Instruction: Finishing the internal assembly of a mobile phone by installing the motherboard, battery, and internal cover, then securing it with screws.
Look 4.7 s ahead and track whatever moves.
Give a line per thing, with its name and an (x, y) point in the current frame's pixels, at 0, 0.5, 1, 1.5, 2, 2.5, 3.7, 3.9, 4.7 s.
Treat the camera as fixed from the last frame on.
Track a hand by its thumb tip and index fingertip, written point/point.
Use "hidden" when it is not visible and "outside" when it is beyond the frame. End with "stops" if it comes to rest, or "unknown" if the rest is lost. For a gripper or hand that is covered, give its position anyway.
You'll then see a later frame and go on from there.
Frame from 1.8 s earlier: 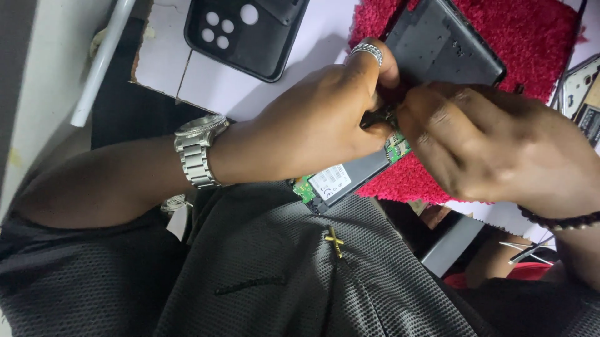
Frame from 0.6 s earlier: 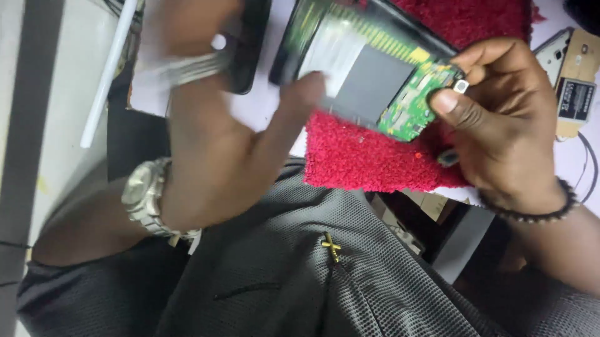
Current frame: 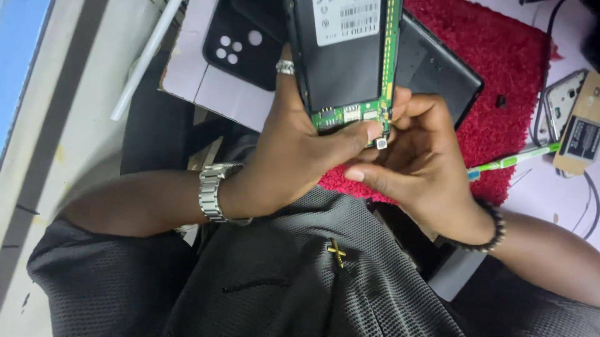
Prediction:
opened phone with green motherboard: (345, 51) (346, 39) (354, 45) (355, 48) (354, 44) (352, 40) (354, 42) (355, 44) (357, 47)
left hand: (376, 125)/(334, 47) (361, 112)/(321, 35) (361, 117)/(318, 33) (362, 117)/(321, 35) (361, 113)/(320, 33) (363, 110)/(317, 30) (362, 113)/(321, 30) stops
right hand: (355, 175)/(393, 119) (388, 124)/(380, 108) (384, 122)/(384, 110) (379, 117)/(386, 115) (380, 120)/(386, 111) (383, 122)/(385, 108) (386, 115)/(383, 109) (382, 116)/(384, 109) (381, 116)/(385, 114)

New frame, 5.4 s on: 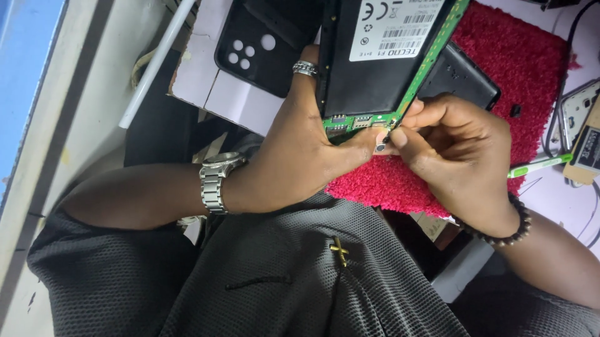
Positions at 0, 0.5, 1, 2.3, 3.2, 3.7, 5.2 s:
opened phone with green motherboard: (380, 58) (384, 60) (381, 54) (417, 85) (420, 86) (380, 60) (384, 70)
left hand: (380, 136)/(330, 36) (380, 134)/(341, 43) (381, 131)/(341, 37) (381, 150)/(373, 98) (381, 150)/(376, 100) (384, 127)/(357, 64) (389, 129)/(370, 48)
right hand: (394, 130)/(400, 127) (391, 130)/(398, 132) (393, 135)/(394, 130) (395, 119)/(393, 120) (399, 122)/(394, 126) (412, 136)/(405, 123) (397, 125)/(406, 127)

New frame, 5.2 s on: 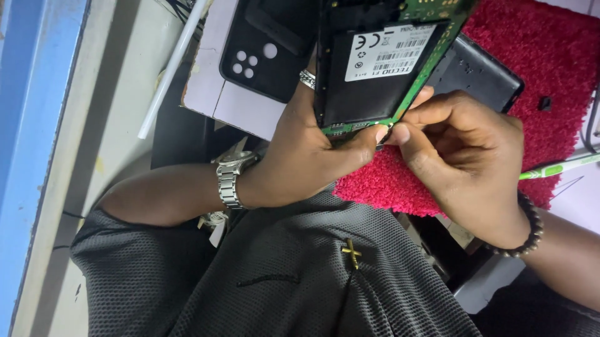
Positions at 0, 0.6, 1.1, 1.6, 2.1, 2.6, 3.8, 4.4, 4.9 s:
opened phone with green motherboard: (378, 70) (376, 65) (379, 63) (374, 57) (380, 64) (370, 57) (369, 54) (375, 63) (370, 57)
left hand: (385, 130)/(360, 50) (381, 133)/(341, 33) (381, 131)/(349, 52) (365, 128)/(340, 52) (368, 126)/(341, 60) (372, 125)/(337, 50) (371, 128)/(331, 48) (380, 133)/(338, 60) (366, 111)/(340, 42)
right hand: (396, 125)/(405, 127) (402, 131)/(400, 123) (401, 127)/(401, 123) (397, 130)/(396, 126) (392, 130)/(392, 127) (407, 125)/(402, 118) (393, 128)/(397, 125) (394, 130)/(400, 129) (401, 126)/(399, 120)

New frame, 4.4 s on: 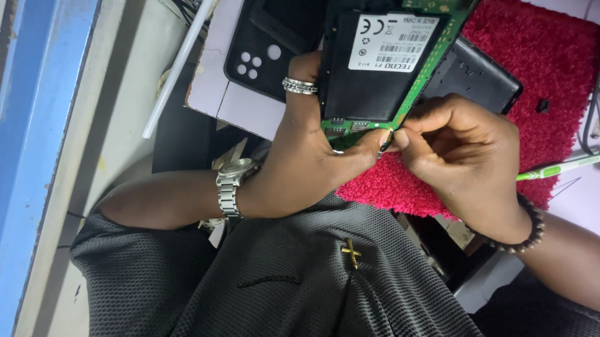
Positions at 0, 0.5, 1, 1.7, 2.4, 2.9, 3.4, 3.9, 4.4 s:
opened phone with green motherboard: (380, 66) (375, 60) (387, 70) (426, 110) (371, 168) (372, 166) (372, 164) (372, 165) (375, 169)
left hand: (384, 134)/(344, 63) (371, 112)/(346, 45) (376, 130)/(356, 71) (395, 144)/(392, 97) (387, 158)/(394, 138) (382, 158)/(391, 131) (381, 162)/(387, 141) (383, 164)/(389, 142) (385, 173)/(393, 147)
right hand: (397, 132)/(403, 131) (405, 128)/(402, 122) (401, 128)/(413, 129) (475, 131)/(495, 94) (393, 177)/(401, 160) (419, 160)/(404, 148) (415, 156)/(404, 150) (413, 160)/(408, 164) (414, 162)/(401, 162)

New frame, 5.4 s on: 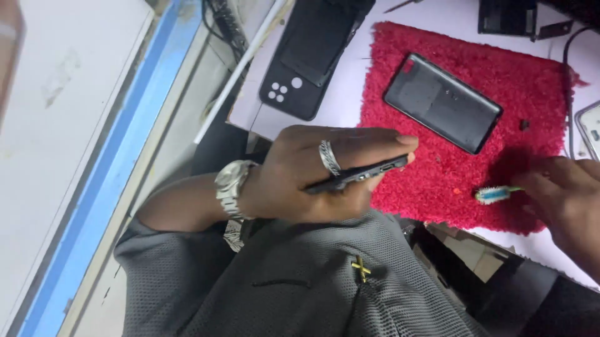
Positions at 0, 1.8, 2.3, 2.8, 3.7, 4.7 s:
opened phone with green motherboard: (356, 176) (372, 170) (373, 166) (355, 182) (357, 167) (353, 167)
green and white toothbrush: (530, 189) (557, 139) (553, 137) (548, 134) stops
thin metal needle: hidden hidden hidden hidden (423, 211) (401, 206)
left hand: (382, 170)/(401, 146) (389, 219)/(398, 210) (393, 200)/(395, 189) (380, 189)/(401, 179) (379, 194)/(398, 176) (378, 193)/(396, 173)
right hand: (518, 198)/(511, 178) (552, 140)/(549, 147) unknown

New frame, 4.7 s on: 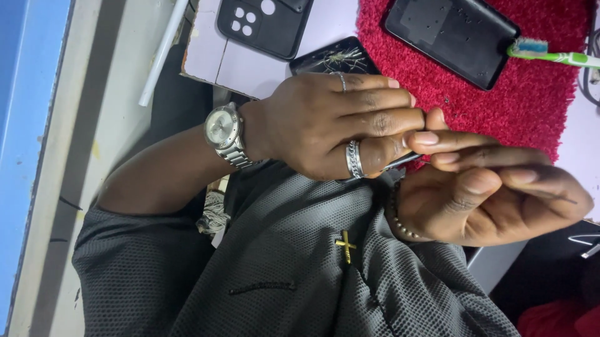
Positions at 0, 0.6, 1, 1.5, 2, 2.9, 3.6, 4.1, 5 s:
opened phone with green motherboard: (361, 120) (362, 118) (364, 119) (376, 146) (376, 148) (378, 147) (380, 151) (381, 139) (400, 151)
thin metal needle: (450, 167) (443, 164) (446, 163) (463, 164) (465, 164) (479, 160) hidden hidden hidden
left hand: (396, 151)/(418, 122) (396, 151)/(417, 119) (396, 151)/(419, 122) (409, 160)/(423, 132) (408, 160)/(419, 131) (406, 162)/(421, 133) (402, 169)/(423, 138) (410, 101)/(388, 103) (397, 88)/(442, 70)
right hand: (490, 173)/(524, 183) (499, 159)/(526, 157) (504, 166)/(529, 166) (516, 177)/(541, 177) (515, 177)/(548, 177) (516, 162)/(538, 155) (530, 183)/(537, 174) outside (495, 140)/(505, 120)

